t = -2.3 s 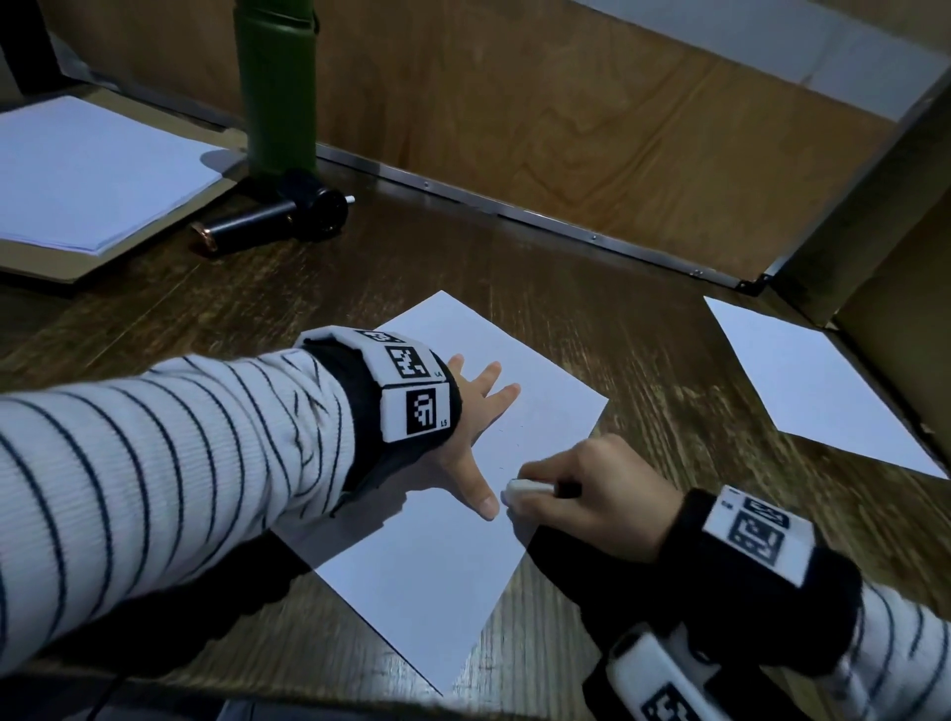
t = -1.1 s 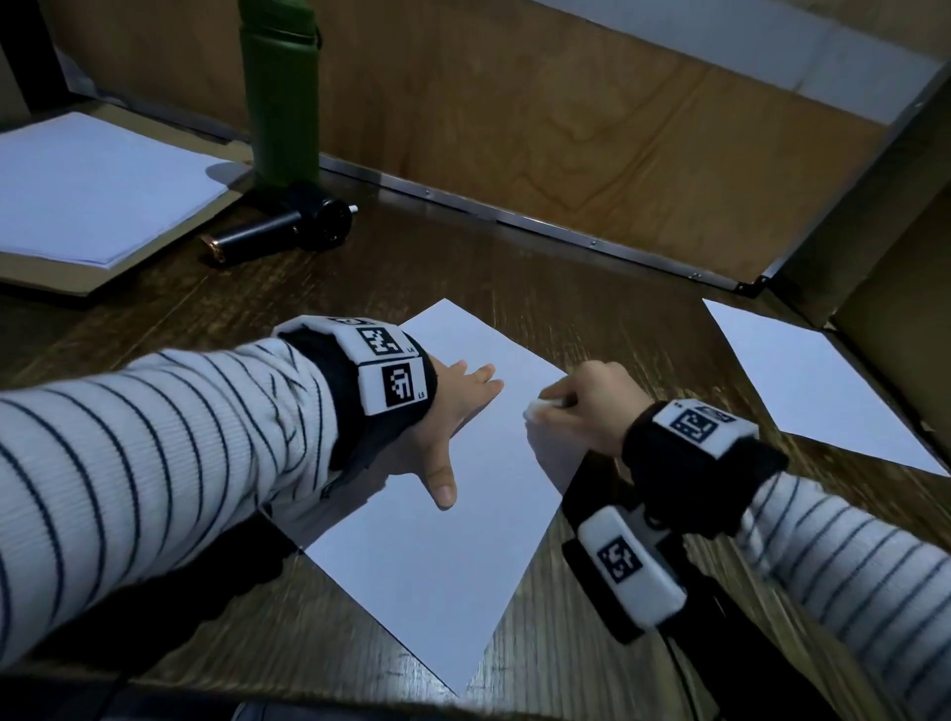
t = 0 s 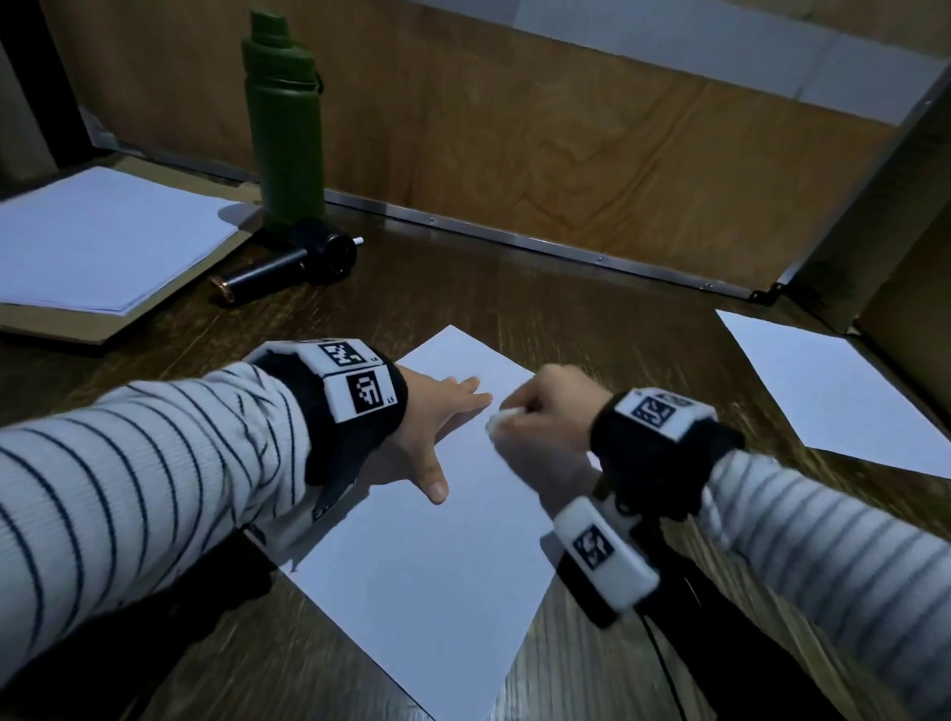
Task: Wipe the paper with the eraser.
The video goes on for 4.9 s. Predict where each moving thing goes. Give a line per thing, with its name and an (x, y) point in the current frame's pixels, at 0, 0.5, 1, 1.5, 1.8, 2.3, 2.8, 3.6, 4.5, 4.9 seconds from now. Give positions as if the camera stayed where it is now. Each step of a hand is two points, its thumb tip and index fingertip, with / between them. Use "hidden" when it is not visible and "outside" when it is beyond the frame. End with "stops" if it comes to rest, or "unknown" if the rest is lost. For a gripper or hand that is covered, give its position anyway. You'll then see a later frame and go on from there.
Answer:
white eraser: (504, 421) (576, 381) (590, 393) (591, 391) (590, 390) (589, 391) (549, 411) (540, 411) stops
left hand: (444, 500)/(491, 385) (455, 468)/(480, 394) (561, 589)/(562, 491) (575, 541)/(561, 454) (562, 467)/(531, 387) (521, 491)/(528, 421) (459, 490)/(459, 413) (439, 474)/(423, 390) (433, 517)/(376, 430) (467, 529)/(385, 495)
right hand: (496, 415)/(517, 438) (573, 364)/(557, 387) (591, 374)/(574, 400) (592, 373)/(573, 397) (592, 375)/(570, 396) (590, 375)/(574, 399) (550, 385)/(557, 416) (528, 395)/(549, 430) (534, 389)/(536, 420) (533, 387)/(536, 423)

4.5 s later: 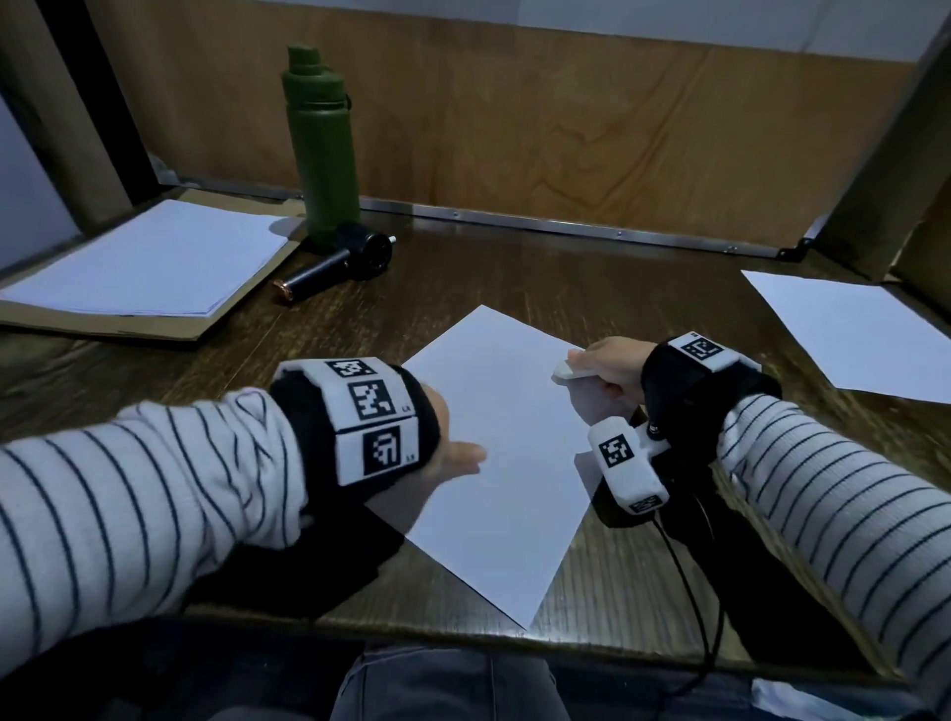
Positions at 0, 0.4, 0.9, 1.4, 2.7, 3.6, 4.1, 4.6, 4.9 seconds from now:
white eraser: (569, 372) (569, 371) (571, 372) (569, 373) (583, 352) (576, 384) (577, 364) (571, 360) (571, 377)
left hand: (481, 461)/(425, 395) (511, 467)/(438, 446) (439, 468)/(353, 382) (466, 469)/(368, 385) (565, 430)/(556, 339) (565, 431)/(555, 336) stops
right hand: (563, 353)/(568, 384) (562, 352)/(568, 386) (562, 355)/(569, 388) (559, 355)/(569, 387) (577, 352)/(599, 368) (568, 384)/(582, 402) (564, 363)/(562, 369) (563, 352)/(561, 365) (562, 376)/(571, 388)

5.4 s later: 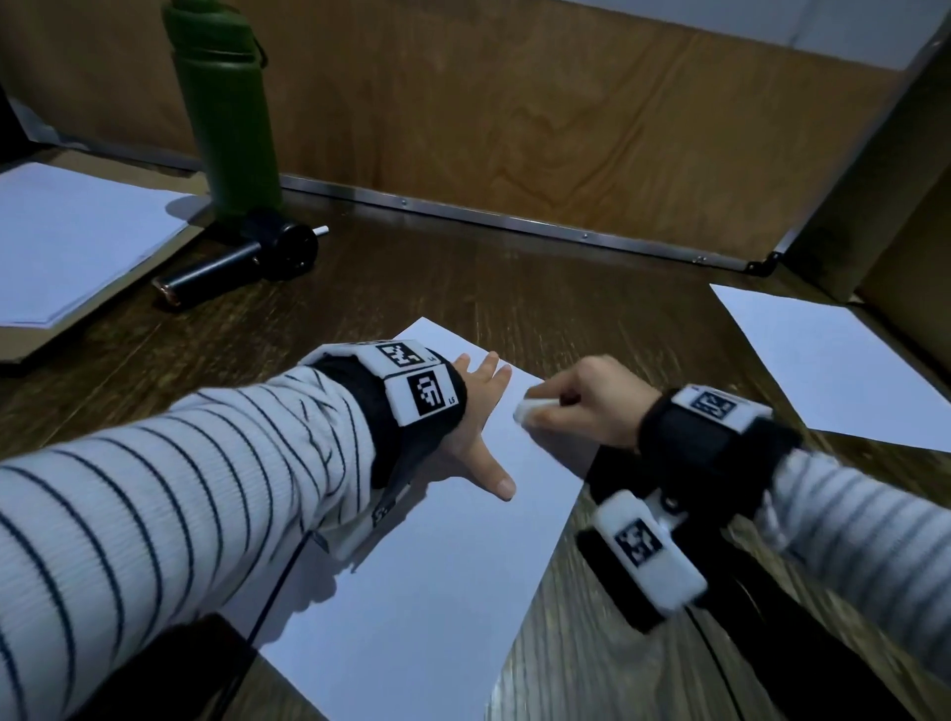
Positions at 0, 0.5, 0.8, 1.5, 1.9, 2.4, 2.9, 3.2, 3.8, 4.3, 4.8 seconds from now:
white eraser: (533, 410) (521, 393) (518, 441) (541, 414) (533, 390) (543, 397) (533, 400) (530, 428) (578, 404) (540, 417) (553, 443)
left hand: (509, 493)/(508, 362) (507, 496)/(508, 362) (506, 497)/(505, 363) (508, 494)/(508, 362) (508, 496)/(508, 361) (508, 495)/(507, 362) (508, 494)/(507, 361) (510, 498)/(505, 364) (516, 488)/(521, 380) (540, 482)/(520, 373) (540, 487)/(519, 369)
right hand: (520, 415)/(519, 420) (507, 393)/(509, 394) (504, 444)/(504, 441) (531, 429)/(518, 423) (523, 393)/(521, 400) (533, 404)/(526, 404) (521, 405)/(514, 403) (519, 441)/(509, 435) (568, 404)/(554, 409) (530, 418)/(530, 416) (533, 448)/(540, 444)

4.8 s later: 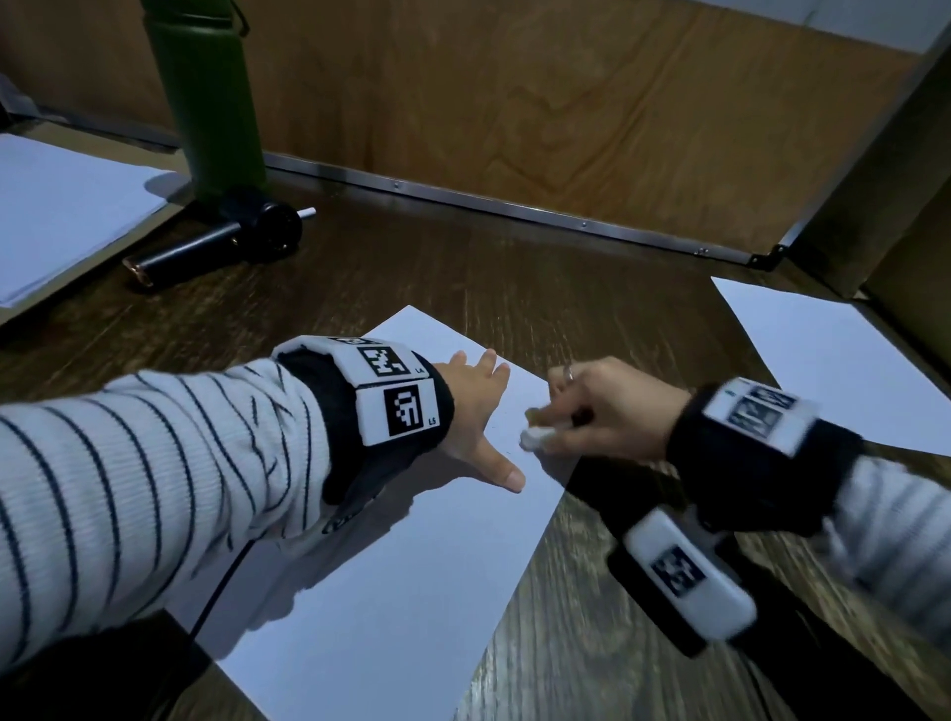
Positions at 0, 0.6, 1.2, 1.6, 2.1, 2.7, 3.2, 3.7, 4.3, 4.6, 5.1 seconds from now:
white eraser: (538, 439) (537, 439) (533, 385) (531, 389) (537, 391) (563, 434) (568, 436) (558, 418) (581, 384) (550, 446) (531, 412)
white sheet of paper: (382, 507) (382, 507) (382, 507) (382, 507) (382, 507) (382, 507) (382, 507) (382, 507) (382, 507) (350, 500) (340, 508)
left hand: (523, 484)/(507, 361) (522, 485)/(508, 361) (523, 484)/(510, 362) (522, 485)/(511, 362) (521, 484)/(511, 362) (520, 487)/(510, 360) (520, 488)/(510, 361) (521, 487)/(510, 359) (509, 444)/(505, 364) (440, 384)/(432, 343) (454, 543)/(493, 402)
right hand: (516, 444)/(525, 440) (518, 443)/(509, 431) (521, 379)/(524, 396) (515, 392)/(515, 387) (518, 393)/(517, 393) (547, 450)/(543, 452) (551, 453)/(547, 451) (543, 433)/(538, 430) (570, 382)/(567, 389) (542, 447)/(531, 434) (519, 411)/(533, 421)

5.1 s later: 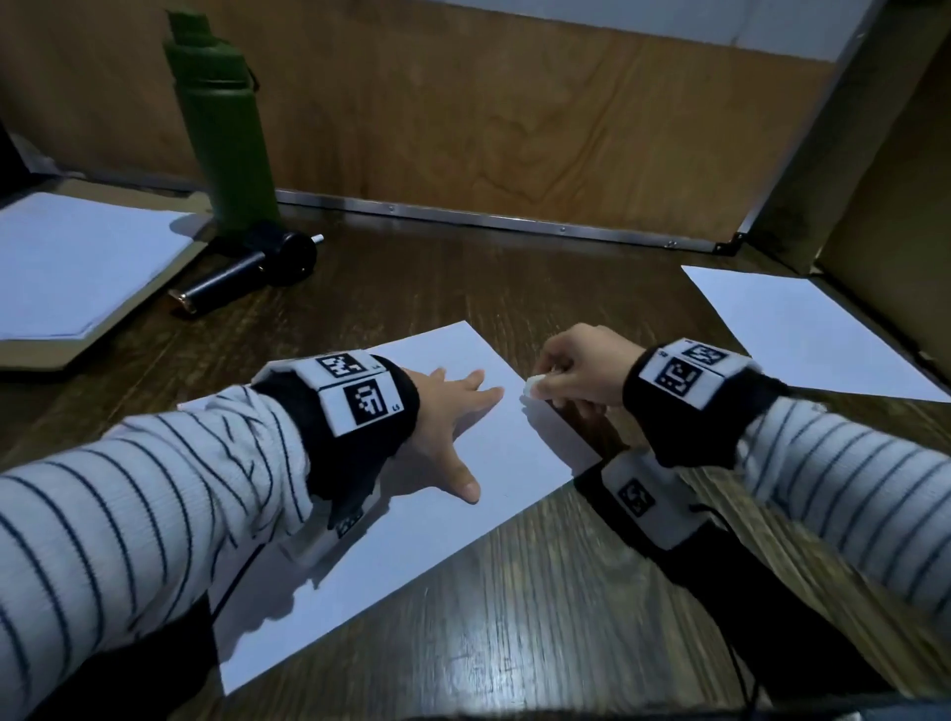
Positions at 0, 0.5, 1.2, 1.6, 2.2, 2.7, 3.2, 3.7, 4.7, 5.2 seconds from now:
white eraser: (536, 387) (530, 401) (458, 455) (552, 392) (512, 451) (494, 455) (552, 430) (547, 443) (569, 430) (530, 478)
left hand: (485, 498)/(502, 385) (483, 507)/(505, 383) (367, 500)/(406, 362) (370, 496)/(407, 354) (369, 497)/(408, 358) (368, 503)/(413, 362) (483, 520)/(532, 404) (474, 523)/(534, 405) (477, 524)/(539, 409) (474, 535)/(536, 409)
right hand: (526, 387)/(539, 394) (512, 401)/(529, 403) (440, 451)/(444, 484) (534, 389)/(492, 402) (495, 441)/(473, 474) (478, 449)/(476, 472) (541, 433)/(544, 433) (534, 439)/(542, 444) (562, 425)/(589, 443) (518, 471)/(560, 484)

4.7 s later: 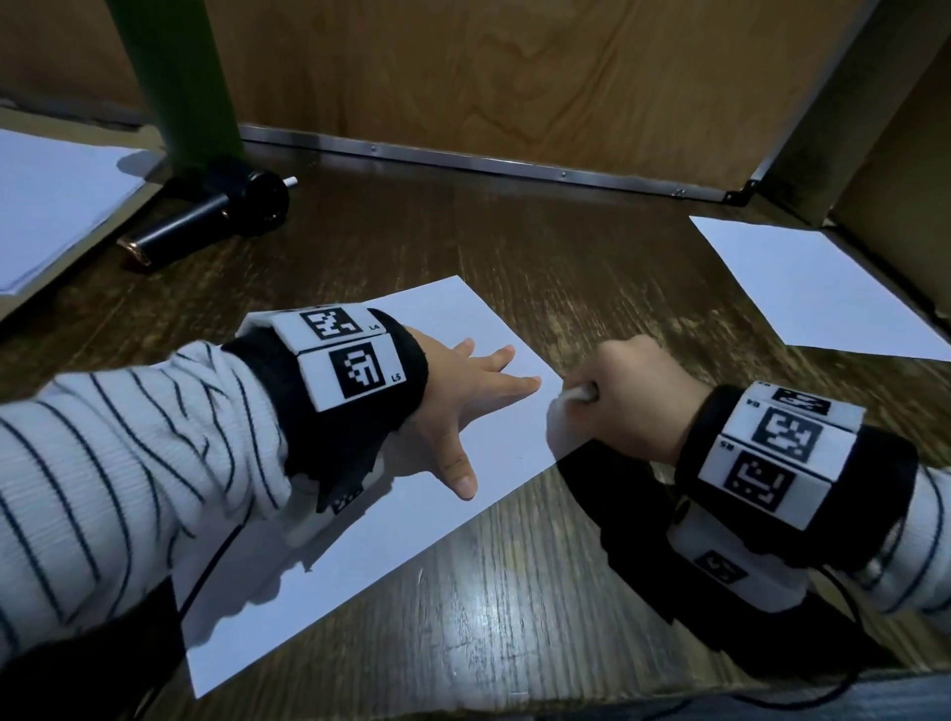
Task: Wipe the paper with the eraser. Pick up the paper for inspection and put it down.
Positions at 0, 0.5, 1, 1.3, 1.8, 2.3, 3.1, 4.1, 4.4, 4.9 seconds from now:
white eraser: (575, 395) (532, 448) (560, 415) (556, 425) (549, 396) (536, 413) (549, 370) (543, 391) (541, 394) (669, 263)
white sheet of paper: (371, 453) (371, 453) (371, 453) (371, 453) (371, 453) (381, 447) (367, 444) (367, 444) (364, 445) (391, 238)
left hand: (474, 498)/(540, 372) (470, 509)/(536, 372) (468, 511)/(534, 373) (469, 510)/(534, 374) (440, 459)/(476, 343) (435, 479)/(486, 336) (397, 346)/(387, 281) (432, 353)/(418, 305) (397, 350)/(345, 301) (273, 88)/(320, 92)
right hand: (567, 390)/(597, 411) (519, 442)/(565, 454) (560, 404)/(600, 415) (553, 422)/(596, 431) (532, 405)/(550, 425) (527, 407)/(556, 424) (541, 354)/(561, 379) (542, 374)/(552, 394) (538, 375)/(547, 393) (655, 212)/(659, 249)

